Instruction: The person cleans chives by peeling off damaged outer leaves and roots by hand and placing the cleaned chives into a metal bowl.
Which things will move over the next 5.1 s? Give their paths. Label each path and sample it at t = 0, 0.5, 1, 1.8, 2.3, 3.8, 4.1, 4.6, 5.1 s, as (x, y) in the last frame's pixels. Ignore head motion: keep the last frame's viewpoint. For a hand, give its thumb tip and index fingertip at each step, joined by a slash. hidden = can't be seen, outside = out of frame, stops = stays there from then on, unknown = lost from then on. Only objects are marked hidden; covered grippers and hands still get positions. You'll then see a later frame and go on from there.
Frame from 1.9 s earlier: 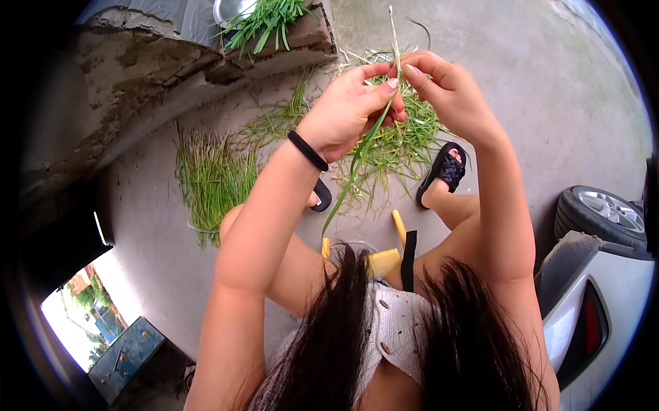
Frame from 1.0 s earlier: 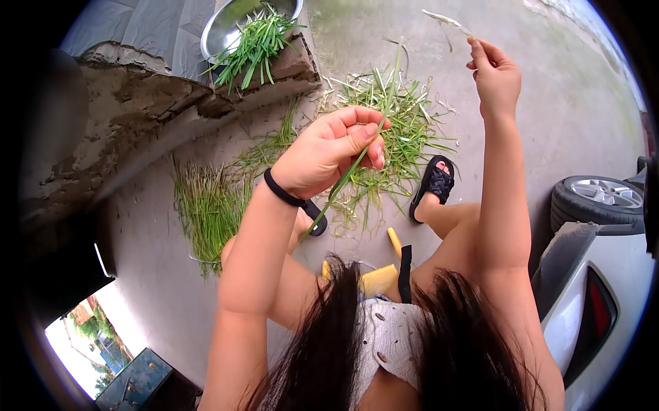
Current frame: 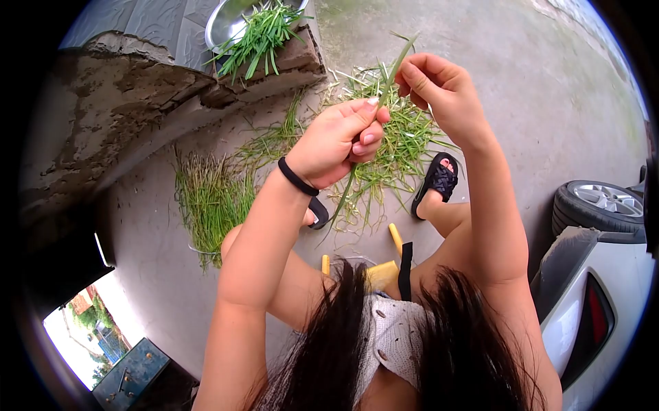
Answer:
thin green chive stalk: (375, 113) (433, 68) (345, 126) (271, 104) (279, 101) hidden hidden hidden hidden
thick leafy chive stalk: hidden hidden hidden hidden hidden (260, 203) (261, 199) (205, 133) (326, 104)
left hand: (375, 103)/(385, 119) (368, 127)/(371, 120) (336, 76)/(351, 84) (224, 72)/(237, 68) (230, 69)/(242, 64) (263, 208)/(258, 205) (264, 202)/(261, 201) (183, 125)/(184, 116) (313, 78)/(322, 70)
right hand: (404, 71)/(395, 73) (454, 35)/(440, 48) (387, 70)/(374, 75) (336, 148)/(315, 150) (320, 148)/(306, 151) (329, 169)/(335, 163) (322, 164)/(328, 159) (286, 150)/(285, 128) (333, 112)/(336, 111)

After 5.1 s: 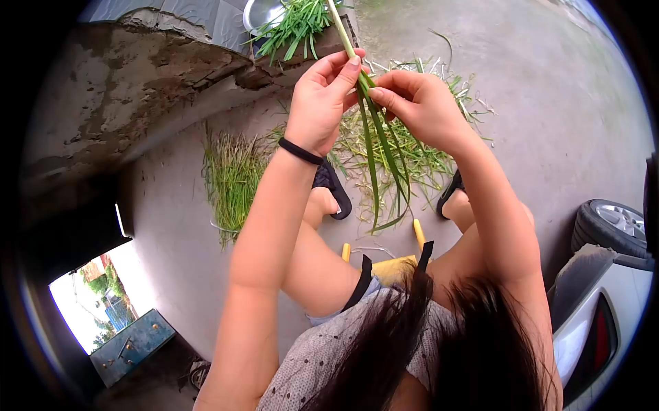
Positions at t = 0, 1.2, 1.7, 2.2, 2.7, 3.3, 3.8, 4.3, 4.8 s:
thick leafy chive stalk: (366, 87) (390, 110) (392, 111) (393, 104) (398, 93) (410, 98) (410, 96) (403, 99) (409, 100)
left hand: (356, 60)/(364, 54) (389, 86)/(396, 84) (393, 91)/(400, 91) (391, 87)/(402, 90) (395, 97)/(396, 99) (405, 94)/(414, 104) (406, 94)/(415, 105) (400, 88)/(414, 102) (402, 90)/(417, 108)
right hand: (373, 95)/(375, 95) (392, 84)/(400, 90) (404, 76)/(405, 76) (410, 72)/(414, 70) (540, 32)/(527, 27) (443, 58)/(442, 56) (444, 57)/(440, 58) (445, 60)/(450, 57) (481, 37)/(477, 38)

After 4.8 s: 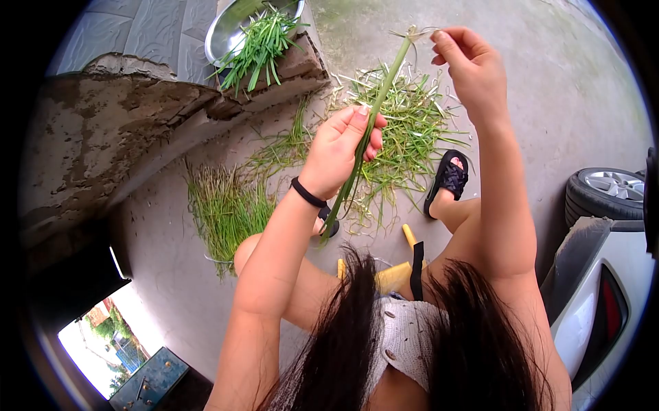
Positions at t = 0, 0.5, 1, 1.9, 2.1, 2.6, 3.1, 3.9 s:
right hand: (438, 37)/(434, 39) (394, 92)/(392, 86) (387, 89)/(384, 86) (459, 25)/(459, 24) (501, 22)/(498, 24) (380, 91)/(373, 89) (411, 47)/(403, 50) (415, 42)/(412, 42)

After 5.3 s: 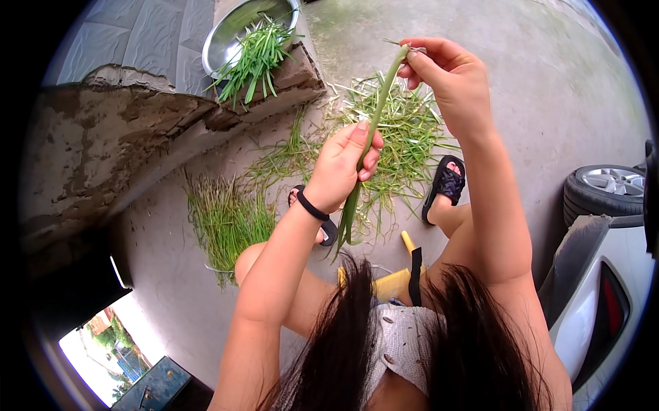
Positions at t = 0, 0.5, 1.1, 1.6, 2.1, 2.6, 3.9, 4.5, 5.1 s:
thick leafy chive stalk: (372, 132) (369, 128) (372, 126) (376, 130) (356, 125) (340, 145) (298, 117) (272, 94) (335, 106)
left hand: (363, 123)/(379, 145) (364, 123)/(377, 139) (375, 131)/(372, 135) (382, 137)/(371, 138) (368, 123)/(355, 125) (341, 109)/(354, 108) (275, 104)/(286, 95) (260, 102)/(282, 97) (335, 113)/(350, 117)
right hand: (413, 54)/(403, 46) (399, 56)/(396, 63) (392, 58)/(390, 54) (389, 64)/(392, 66) (374, 93)/(378, 94) (398, 81)/(400, 85) (336, 136)/(331, 146) (364, 106)/(361, 100) (349, 110)/(345, 96)

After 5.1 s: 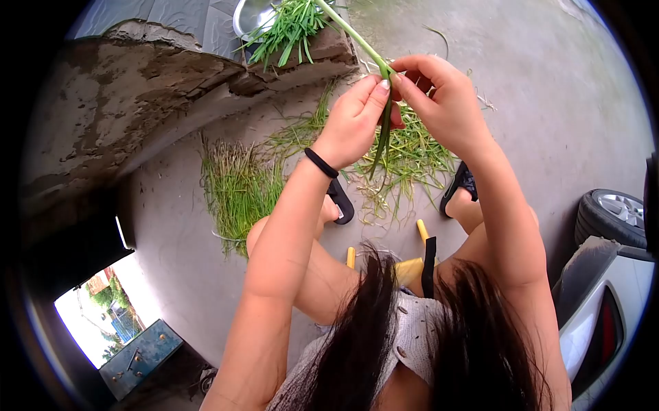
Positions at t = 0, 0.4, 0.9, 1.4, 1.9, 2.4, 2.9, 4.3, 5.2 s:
thick leafy chive stalk: (387, 77) (392, 75) (386, 77) (385, 78) (382, 80) (382, 85) (392, 90) (385, 79) (389, 67)
left hand: (386, 84)/(399, 92) (389, 78)/(384, 75) (383, 79)/(382, 80) (379, 83)/(378, 82) (375, 73)/(379, 69) (378, 79)/(381, 77) (386, 84)/(388, 85) (382, 90)/(387, 95) (374, 72)/(381, 70)
right hand: (402, 83)/(399, 69) (404, 81)/(405, 74) (403, 86)/(402, 76) (403, 88)/(401, 78) (396, 87)/(402, 82) (399, 89)/(397, 85) (410, 87)/(408, 86) (419, 78)/(406, 72) (419, 69)/(413, 63)

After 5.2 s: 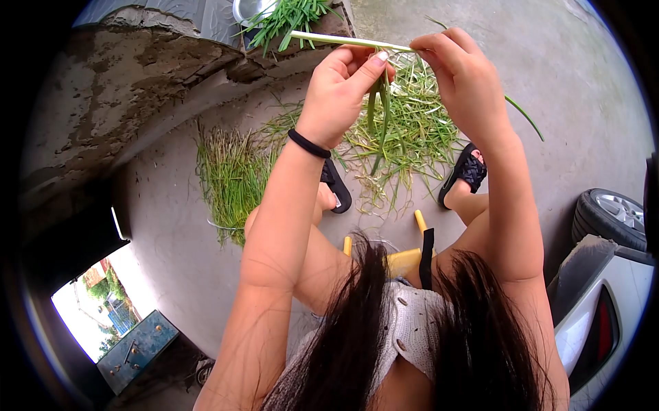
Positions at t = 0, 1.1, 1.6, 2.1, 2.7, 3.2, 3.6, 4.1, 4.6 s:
thick leafy chive stalk: (396, 51) (370, 101) (393, 67) (360, 87) (345, 96) (337, 93) (325, 90) (301, 85) (383, 120)
left hand: (380, 55)/(388, 55) (345, 52)/(359, 32) (391, 57)/(398, 61) (349, 45)/(371, 48) (315, 39)/(331, 28) (279, 41)/(289, 32) (245, 50)/(253, 43) (240, 51)/(250, 40) (398, 85)/(415, 93)
right hand: (427, 55)/(422, 48) (452, 41)/(447, 38) (413, 64)/(410, 60) (493, 31)/(492, 29) (470, 30)/(471, 22) (419, 85)/(402, 96) (447, 108)/(425, 107) (464, 96)/(447, 87) (425, 60)/(416, 46)

